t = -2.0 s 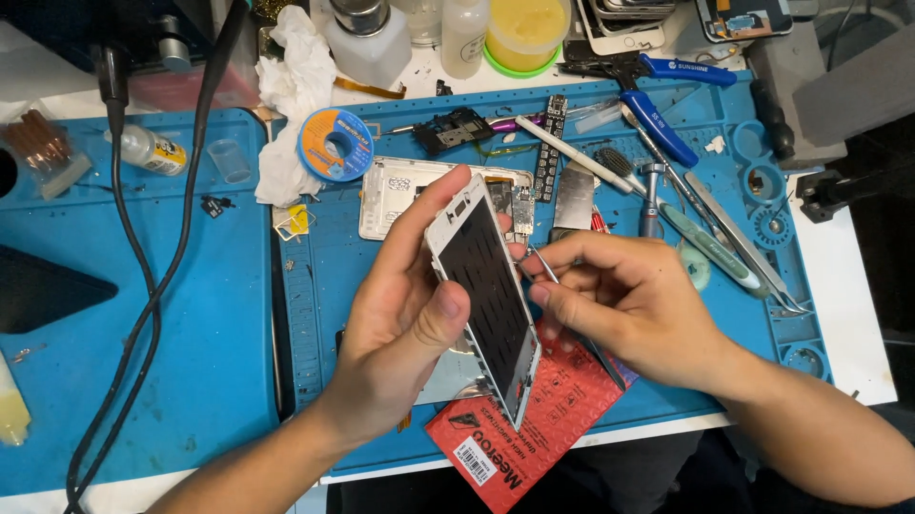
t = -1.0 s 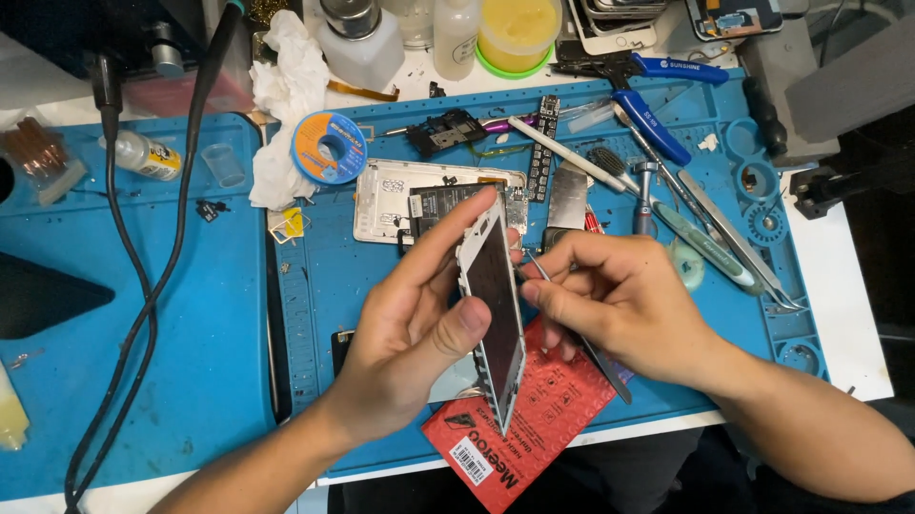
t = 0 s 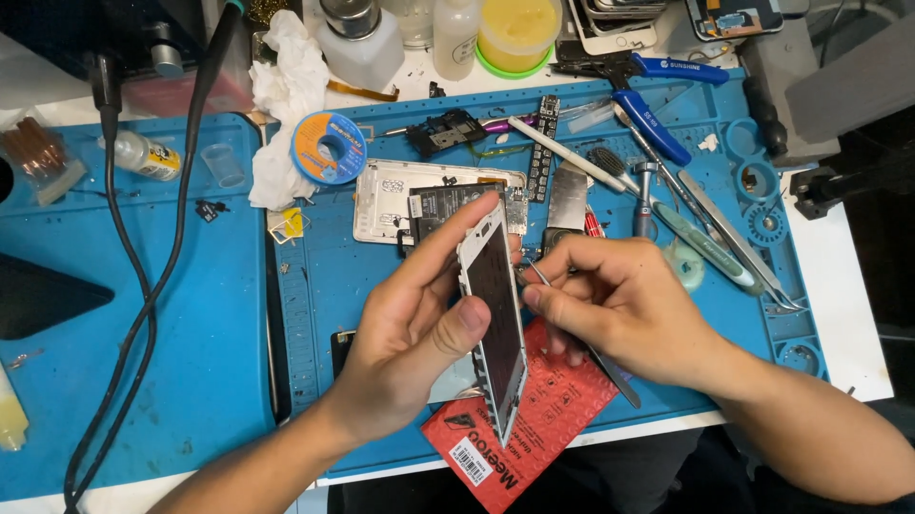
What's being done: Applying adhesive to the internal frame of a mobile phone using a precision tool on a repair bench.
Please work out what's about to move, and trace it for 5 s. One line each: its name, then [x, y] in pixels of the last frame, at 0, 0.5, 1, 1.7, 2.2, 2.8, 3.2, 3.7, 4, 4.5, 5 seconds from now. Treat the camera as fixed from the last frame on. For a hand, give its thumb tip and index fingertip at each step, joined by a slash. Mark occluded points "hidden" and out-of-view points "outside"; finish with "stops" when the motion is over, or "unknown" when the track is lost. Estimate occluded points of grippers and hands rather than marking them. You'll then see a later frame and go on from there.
white phone frame with black panel: [495, 316] [498, 323] [497, 325] [506, 332] [504, 329] [509, 334] [512, 337] [506, 343] [506, 343] [509, 342] [518, 348]
straight metal tweezers: [582, 333] [582, 329] [582, 283] [589, 281] [595, 273] [597, 281] [599, 283] [598, 285] [600, 284] [604, 289] [597, 291]
left hand: [481, 309]/[486, 202] [483, 311]/[490, 205] [483, 311]/[495, 202] [496, 321]/[508, 218] [489, 314]/[502, 209] [501, 331]/[512, 220] [510, 337]/[519, 224] [498, 333]/[517, 222] [495, 330]/[518, 220] [509, 341]/[524, 229] [530, 365]/[542, 252]
right hand: [530, 299]/[533, 303] [530, 293]/[536, 300] [535, 282]/[533, 277] [543, 263]/[553, 285] [540, 267]/[554, 281] [536, 277]/[561, 262] [534, 276]/[574, 267] [536, 277]/[579, 268] [536, 278]/[585, 266] [540, 281]/[582, 266] [549, 297]/[583, 271]

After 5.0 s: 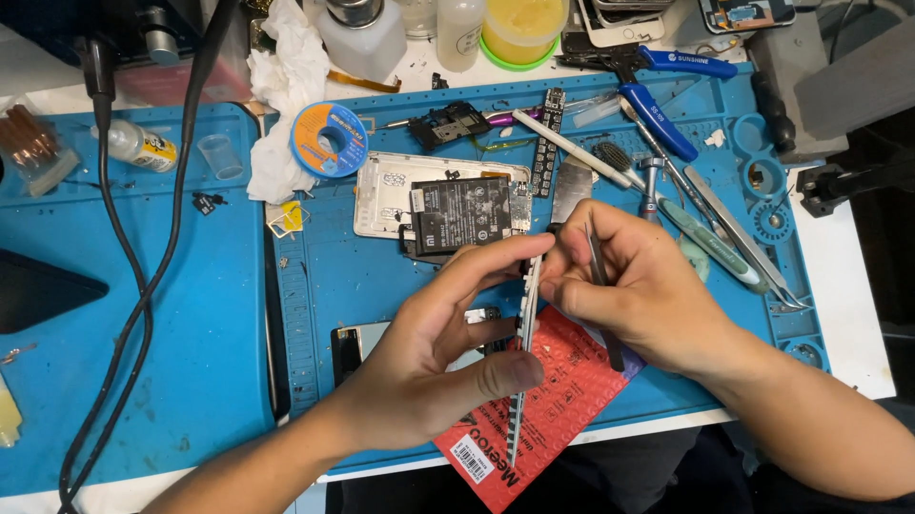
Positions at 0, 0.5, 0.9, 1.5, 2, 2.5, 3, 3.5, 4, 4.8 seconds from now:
white phone frame with black panel: [525, 346] [519, 347] [525, 347] [527, 350] [529, 346] [528, 348] [526, 346] [521, 341] [515, 336] [445, 284]
straight metal tweezers: [602, 287] [602, 288] [601, 288] [596, 287] [598, 288] [595, 286] [591, 286] [607, 257] [607, 273] [606, 276]
left hand: [537, 363]/[548, 248] [528, 356]/[547, 243] [538, 361]/[554, 244] [542, 363]/[548, 249] [539, 359]/[542, 244] [543, 367]/[548, 248] [539, 361]/[543, 246] [523, 340]/[525, 226] [506, 327]/[519, 217] [380, 225]/[425, 161]
right hand: [553, 293]/[589, 267] [554, 294]/[584, 265] [558, 298]/[589, 269] [550, 308]/[587, 262] [543, 305]/[581, 267] [546, 297]/[582, 271] [546, 312]/[578, 272] [569, 261]/[587, 256] [534, 289]/[561, 253] [542, 298]/[548, 274]

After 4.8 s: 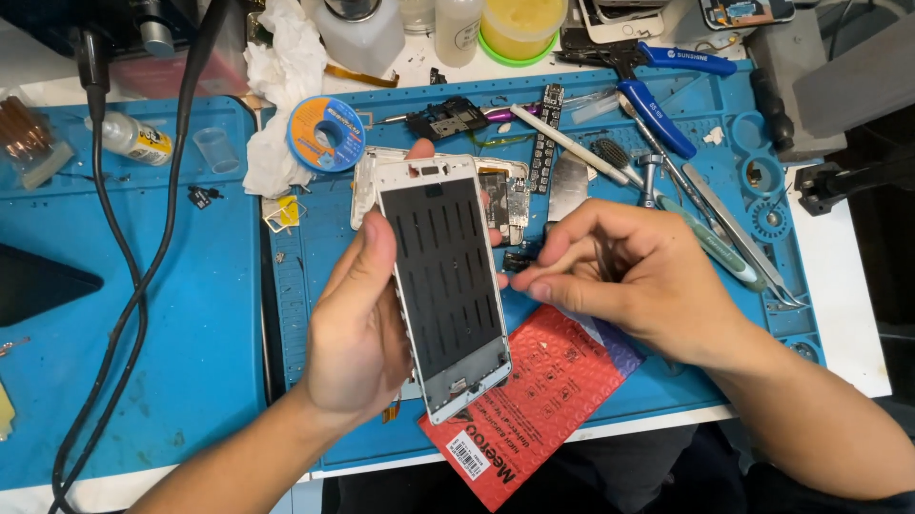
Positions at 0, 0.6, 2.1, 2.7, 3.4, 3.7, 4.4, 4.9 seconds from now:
white phone frame with black panel: [442, 278] [442, 267] [386, 229] [412, 260] [502, 354] [511, 360] [464, 302] [454, 263]
straight metal tweezers: [603, 271] [579, 299] [591, 276] [582, 281] [596, 298] [593, 297] [569, 294] [565, 296]
left hand: [376, 217]/[423, 154] [373, 224]/[427, 178] [443, 334]/[449, 169] [483, 359]/[465, 171] [540, 381]/[539, 258] [548, 376]/[543, 263] [526, 385]/[496, 219] [514, 369]/[499, 244]
right hand: [539, 293]/[545, 269] [509, 342]/[522, 305] [575, 255]/[525, 225] [553, 276]/[527, 255] [548, 267]/[518, 251] [547, 263]/[529, 256] [537, 282]/[528, 283] [532, 289]/[526, 284]

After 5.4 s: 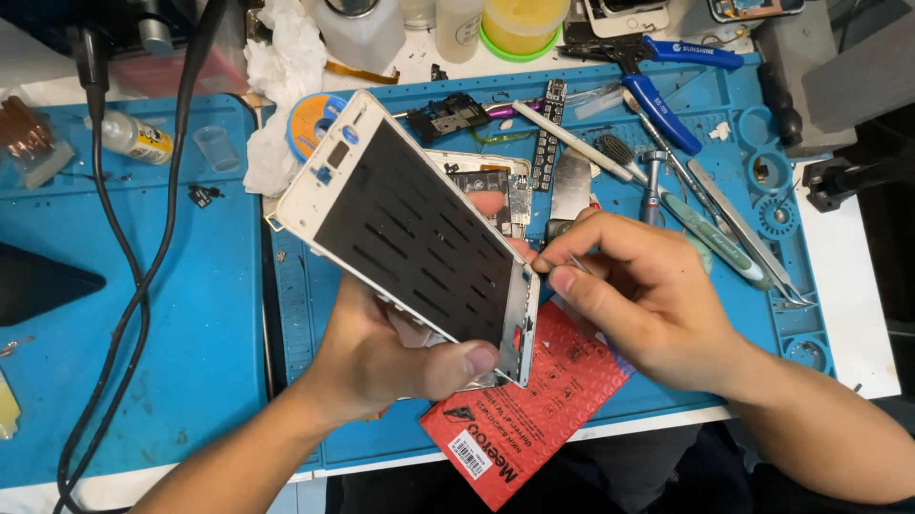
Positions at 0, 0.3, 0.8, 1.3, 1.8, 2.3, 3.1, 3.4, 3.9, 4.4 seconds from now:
white phone frame with black panel: [423, 243] [434, 247] [457, 250] [426, 236] [382, 265] [391, 283] [397, 289] [403, 289] [388, 279] [390, 275]
straight metal tweezers: [592, 280] [605, 269] [592, 282] [588, 278] [585, 273] [589, 262] [576, 265] [571, 262] [579, 271] [561, 262]
left hand: [486, 354]/[490, 205] [493, 362]/[495, 209] [503, 352]/[513, 228] [475, 337]/[504, 207] [473, 334]/[449, 178] [480, 332]/[461, 187] [472, 336]/[470, 191] [481, 341]/[479, 192] [473, 334]/[465, 178] [475, 340]/[466, 172]
right hand: [558, 276]/[550, 274] [545, 284]/[554, 253] [540, 279]/[542, 257] [557, 262]/[562, 232] [561, 272]/[526, 218] [551, 268]/[536, 230] [545, 270]/[535, 250] [552, 255]/[533, 247] [543, 287]/[534, 255] [566, 263]/[532, 242]

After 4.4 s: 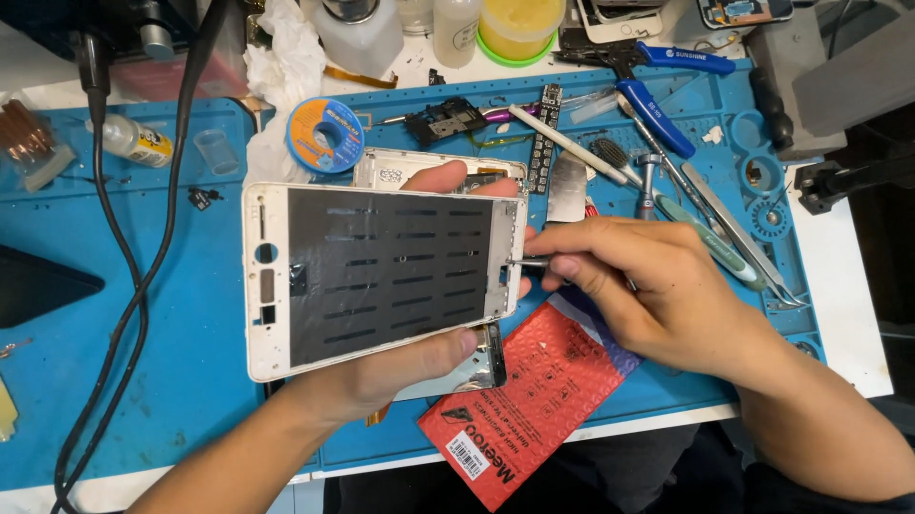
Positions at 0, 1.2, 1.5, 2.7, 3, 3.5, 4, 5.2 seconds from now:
white phone frame with black panel: [389, 274] [395, 267] [399, 270] [395, 265] [391, 260] [392, 256] [390, 255] [363, 230]
straight metal tweezers: [558, 263] [618, 266] [625, 271] [609, 275] [611, 278] [600, 263] [603, 271] [639, 220]
left hand: [473, 337]/[463, 174] [474, 332]/[466, 176] [478, 333]/[468, 181] [474, 344]/[471, 184] [466, 342]/[466, 173] [469, 338]/[468, 173] [466, 341]/[466, 172] [468, 306]/[468, 186]
right hand: [562, 263]/[529, 243] [575, 266]/[562, 267] [576, 274]/[562, 274] [549, 279]/[541, 272] [539, 290]/[543, 274] [569, 264]/[543, 250] [563, 267]/[533, 253] [601, 225]/[568, 191]

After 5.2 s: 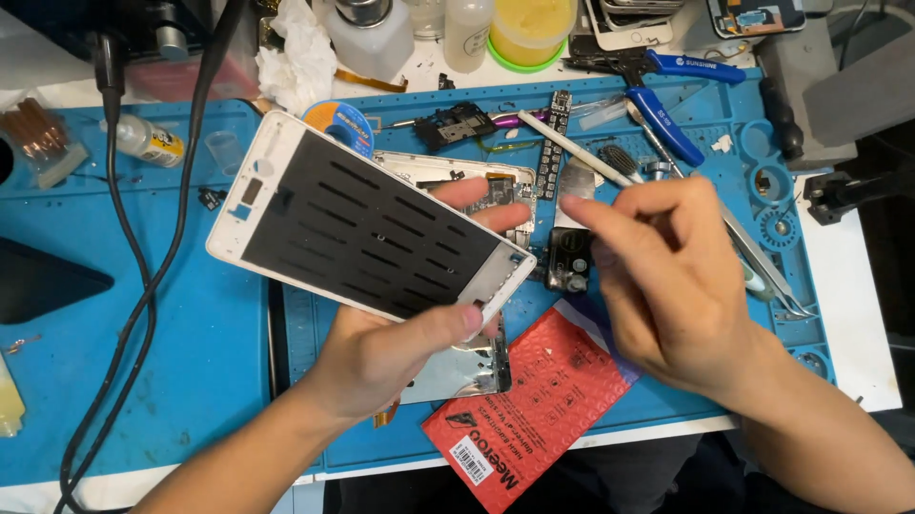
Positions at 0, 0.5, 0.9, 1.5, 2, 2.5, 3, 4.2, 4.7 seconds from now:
white phone frame with black panel: [375, 233] [391, 242] [417, 256] [451, 273] [456, 289] [448, 286] [445, 273] [370, 218] [372, 219]
straight metal tweezers: [650, 228] [609, 241] [613, 241] [603, 251] [607, 247] [612, 241] [596, 263] [564, 288] [570, 291]
left hand: [478, 311]/[479, 191] [472, 272]/[491, 206] [474, 282]/[506, 224] [474, 292]/[529, 246] [484, 300]/[531, 242] [483, 300]/[527, 244] [483, 296]/[519, 245] [453, 258]/[456, 171] [451, 257]/[452, 169]
right hand: [612, 233]/[580, 198] [570, 255]/[532, 243] [556, 252]/[540, 246] [529, 271]/[533, 271] [522, 264]/[547, 276] [530, 260]/[548, 272] [505, 290]/[525, 301] [537, 315]/[511, 292] [526, 311]/[500, 305]

